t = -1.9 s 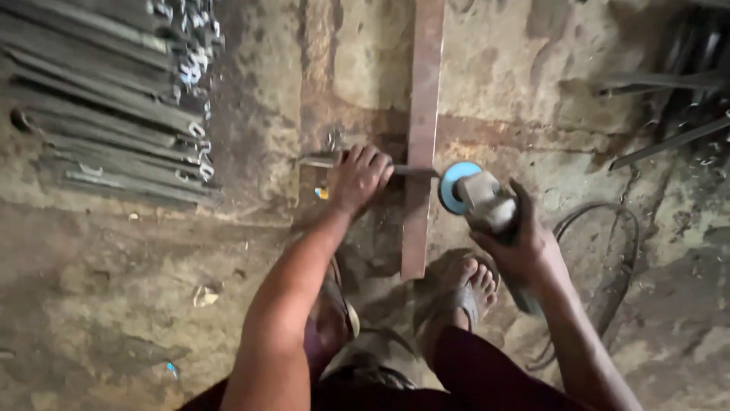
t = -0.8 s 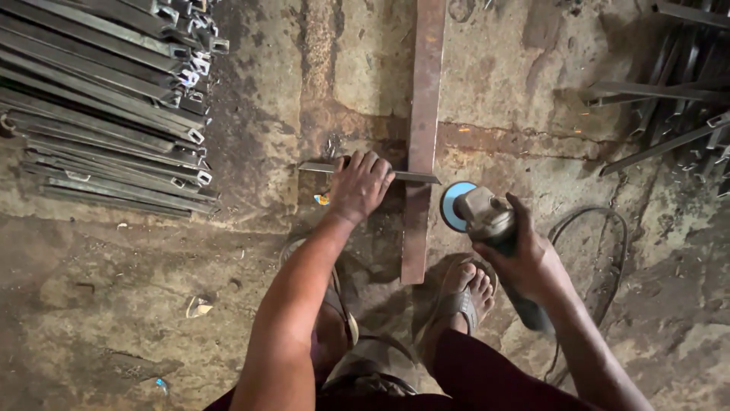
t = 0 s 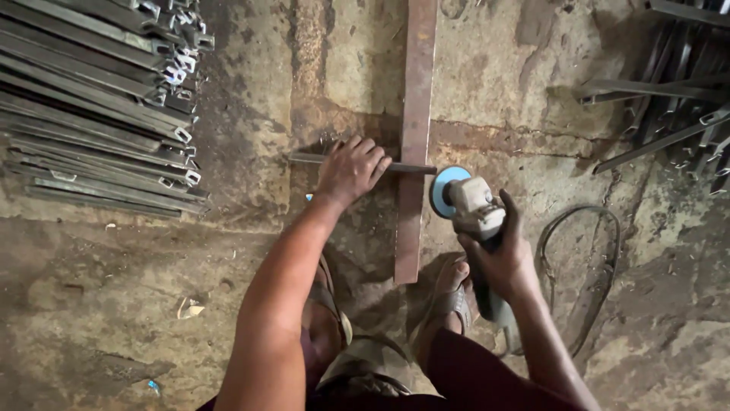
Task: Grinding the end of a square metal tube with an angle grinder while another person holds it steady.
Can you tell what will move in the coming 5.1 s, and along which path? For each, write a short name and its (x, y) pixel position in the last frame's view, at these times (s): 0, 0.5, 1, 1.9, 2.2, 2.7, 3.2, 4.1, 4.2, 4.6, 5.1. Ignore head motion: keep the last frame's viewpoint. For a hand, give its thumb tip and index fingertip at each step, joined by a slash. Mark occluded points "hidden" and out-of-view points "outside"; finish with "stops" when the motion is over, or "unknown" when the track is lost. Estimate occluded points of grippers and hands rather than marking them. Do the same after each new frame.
angle grinder with blue disc: (480, 220) (469, 228) (461, 237) (473, 236) (478, 217) (474, 219) (467, 228) (474, 206) (470, 199) (487, 229) (471, 220)
right hand: (461, 238)/(505, 188) (448, 248)/(495, 198) (445, 258)/(488, 208) (455, 253)/(497, 207) (471, 224)/(501, 185) (464, 229)/(493, 185) (454, 246)/(493, 197) (457, 226)/(503, 168) (454, 224)/(499, 162) (469, 245)/(512, 196) (453, 238)/(500, 190)

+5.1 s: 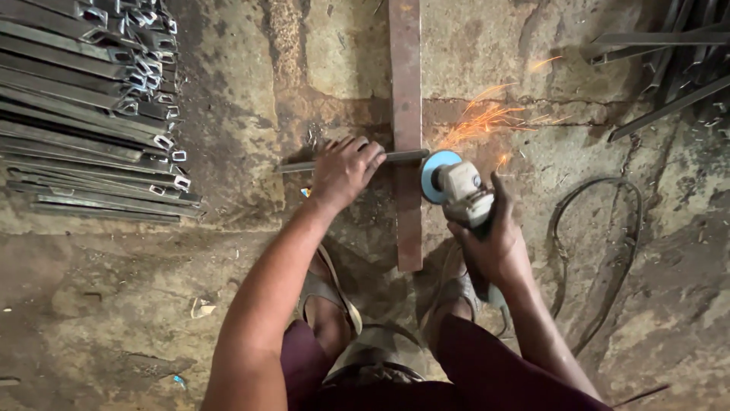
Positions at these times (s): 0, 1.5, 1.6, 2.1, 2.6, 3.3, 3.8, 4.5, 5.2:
angle grinder with blue disc: (471, 208) (478, 220) (472, 214) (473, 206) (474, 204) (502, 228) (489, 232) (476, 230) (472, 219)
short square metal tube: (354, 161) (345, 174) (346, 174) (357, 177) (358, 175) (347, 140) (348, 174) stops
left hand: (383, 157)/(376, 153) (379, 177)/(369, 172) (380, 176)/(368, 173) (392, 173)/(382, 169) (390, 172)/(381, 170) (333, 134)/(323, 149) (368, 182)/(369, 168) (376, 178)/(368, 168) (377, 180)/(369, 164)
right hand: (453, 228)/(500, 174) (471, 230)/(498, 187) (465, 228)/(491, 185) (469, 217)/(492, 178) (469, 217)/(491, 176) (499, 239)/(522, 202) (473, 254)/(513, 201) (458, 257)/(499, 194) (458, 238)/(494, 183)

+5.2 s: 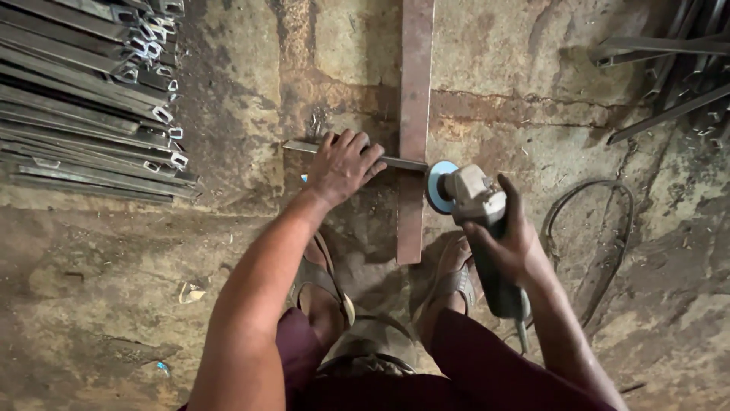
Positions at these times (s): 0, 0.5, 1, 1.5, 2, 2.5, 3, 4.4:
angle grinder with blue disc: (481, 210) (486, 224) (469, 224) (462, 221) (466, 202) (463, 198) (469, 218) (476, 185)
left hand: (385, 167)/(377, 151) (386, 162)/(374, 154) (386, 156)/(374, 149) stops
right hand: (466, 229)/(505, 174) (473, 245)/(509, 190) (454, 245)/(497, 193) (445, 243)/(494, 189) (444, 225)/(498, 172) (440, 225)/(492, 172) (452, 240)/(495, 188) (467, 205)/(505, 152)

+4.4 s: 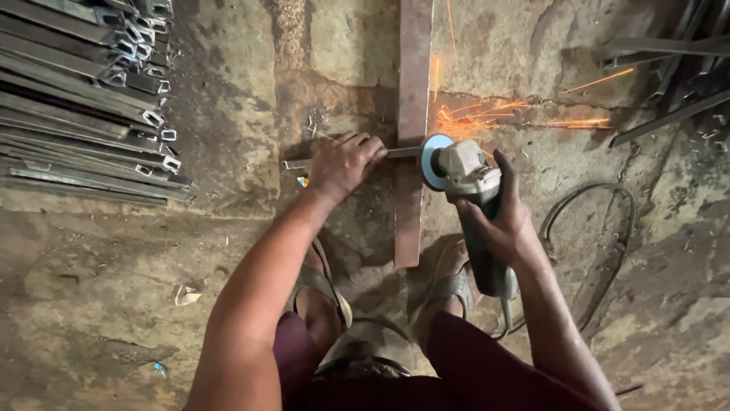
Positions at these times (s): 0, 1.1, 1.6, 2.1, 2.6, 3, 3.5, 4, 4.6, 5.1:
angle grinder with blue disc: (473, 187) (487, 181) (496, 214) (478, 190) (481, 234) (505, 231) (507, 234) (509, 225) (516, 216) (510, 209)
short square metal tube: (356, 158) (355, 151) (354, 147) (351, 148) (363, 99) (367, 116) (381, 127) (385, 117) outside hidden
left hand: (385, 153)/(375, 149) (379, 145)/(384, 136) (388, 149)/(382, 137) (386, 143)/(379, 140) (374, 110)/(365, 105) (345, 105)/(340, 117) (381, 129)/(381, 118) (389, 115)/(381, 120) outside (162, 151)/(143, 131)
right hand: (464, 207)/(502, 154) (471, 207)/(518, 139) (477, 233)/(511, 186) (456, 210)/(493, 164) (465, 251)/(491, 208) (488, 248)/(515, 209) (490, 249)/(518, 210) (492, 243)/(517, 205) (504, 228)/(528, 195) (496, 223)/(512, 193)

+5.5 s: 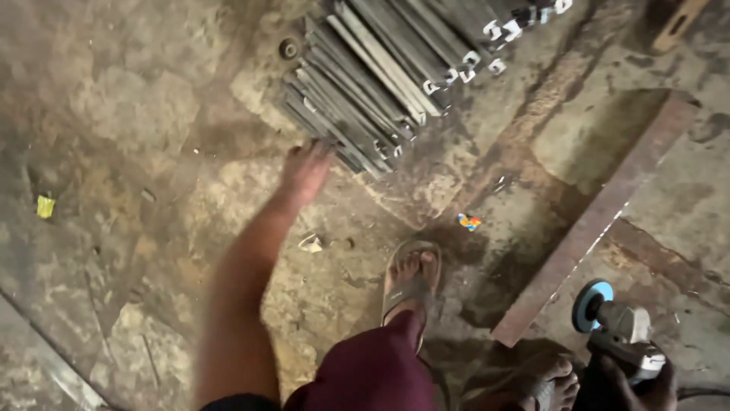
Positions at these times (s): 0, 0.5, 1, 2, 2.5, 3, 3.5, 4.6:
angle grinder with blue disc: (626, 352) (608, 345) (613, 372) outside (628, 392) (596, 348) (588, 338) (598, 367)
short square metal tube: (317, 139) (319, 172) (452, 213) (541, 259) (523, 255) (515, 256) (510, 251) (510, 248)
left hand: (326, 165)/(333, 145) (328, 191)/(338, 173) (484, 244)/(482, 224) (551, 280)/(566, 255) (530, 269)/(537, 250) (518, 266)/(530, 251) (518, 266)/(524, 248) (527, 263)/(524, 252)
right hand: (603, 359)/(630, 354) (594, 358)/(625, 337) (592, 376)/(632, 361) outside (597, 395)/(659, 382) (563, 354)/(632, 344) (556, 348)/(626, 337) (564, 375)/(634, 357)

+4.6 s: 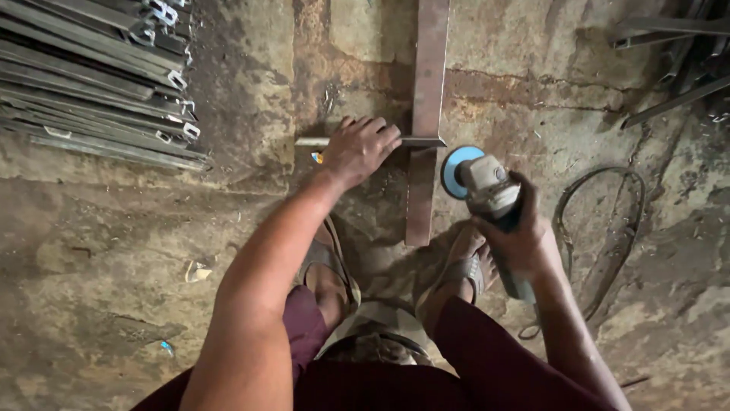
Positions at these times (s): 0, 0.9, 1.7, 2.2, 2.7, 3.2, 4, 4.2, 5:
angle grinder with blue disc: (495, 199) (487, 172) (487, 184) (482, 179) (484, 172) (487, 215) (488, 187) (480, 168) (479, 196)
left hand: (399, 144)/(393, 134) (399, 140)/(391, 133) (403, 134)/(393, 130) (404, 131)/(393, 126) (402, 132)/(393, 125) (405, 132)/(395, 123) (404, 118)/(391, 120) (406, 116)/(391, 116) (406, 124)/(394, 125)
right hand: (474, 223)/(517, 171) (472, 201)/(512, 142) (465, 206)/(511, 157) (460, 202)/(509, 152) (464, 200)/(518, 136) (468, 239)/(509, 186) (466, 206)/(512, 159) (458, 193)/(510, 142) (470, 209)/(500, 168)

